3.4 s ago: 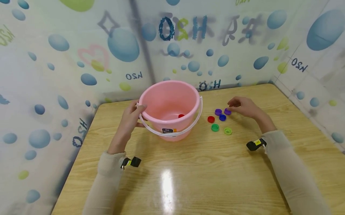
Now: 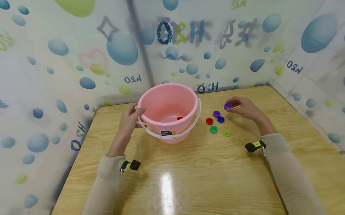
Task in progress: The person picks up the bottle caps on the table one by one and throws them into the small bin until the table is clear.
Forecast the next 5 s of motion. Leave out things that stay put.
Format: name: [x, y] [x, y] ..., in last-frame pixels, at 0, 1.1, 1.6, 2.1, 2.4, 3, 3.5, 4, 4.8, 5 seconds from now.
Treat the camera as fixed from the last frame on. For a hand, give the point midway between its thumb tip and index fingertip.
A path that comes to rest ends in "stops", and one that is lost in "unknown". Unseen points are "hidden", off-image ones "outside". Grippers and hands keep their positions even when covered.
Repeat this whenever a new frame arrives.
purple bottle cap: [228, 106] [218, 98] [210, 91] [196, 87] [187, 90] [177, 92] [171, 95] [168, 95] stops
right hand: [224, 106] [214, 98] [206, 92] [192, 88] [183, 91] [172, 93] [166, 98] stops

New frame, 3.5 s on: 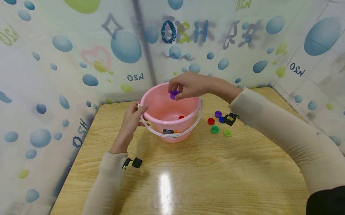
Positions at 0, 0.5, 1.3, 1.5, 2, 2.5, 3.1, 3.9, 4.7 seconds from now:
right hand: [170, 97] [166, 96] [167, 98] [167, 98] [168, 97] [169, 95] [177, 94] [197, 95] [214, 105]

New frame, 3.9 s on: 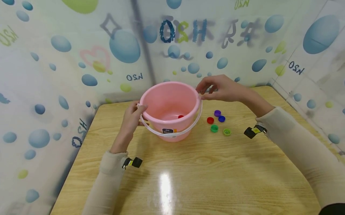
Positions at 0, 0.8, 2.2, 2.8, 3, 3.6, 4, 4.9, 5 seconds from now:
right hand: [196, 94] [213, 105] [221, 113] [218, 118] stops

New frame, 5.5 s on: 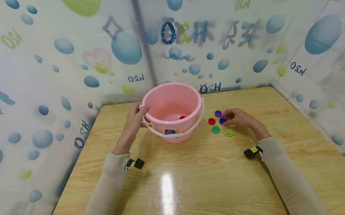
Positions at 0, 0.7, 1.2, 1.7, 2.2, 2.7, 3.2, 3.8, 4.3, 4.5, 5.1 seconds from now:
blue bottle cap: [223, 121] [224, 119] [224, 119] [224, 118] [224, 116] [224, 113] [224, 112] [224, 111] stops
right hand: [219, 121] [220, 119] [220, 119] [220, 118] [220, 116] [221, 114] [221, 113] [220, 112] [219, 111] stops

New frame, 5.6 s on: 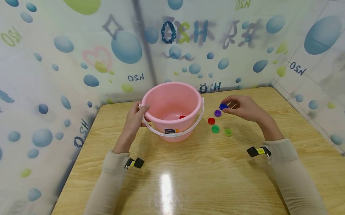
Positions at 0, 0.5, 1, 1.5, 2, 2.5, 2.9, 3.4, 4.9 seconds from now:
blue bottle cap: [223, 107] [223, 106] [223, 105] [223, 105] [222, 104] [220, 105] [222, 103] [221, 102] [215, 93]
right hand: [221, 108] [220, 107] [220, 106] [219, 106] [219, 105] [216, 105] [218, 104] [217, 103] [211, 95]

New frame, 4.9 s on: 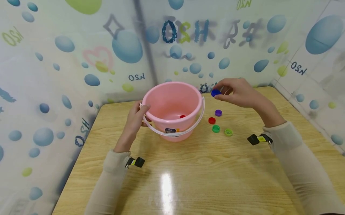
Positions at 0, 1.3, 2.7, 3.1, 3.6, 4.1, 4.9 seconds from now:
blue bottle cap: [216, 93] [201, 86] [186, 84] [179, 86] [173, 88] stops
right hand: [212, 95] [197, 88] [181, 86] [173, 88] [168, 90] stops

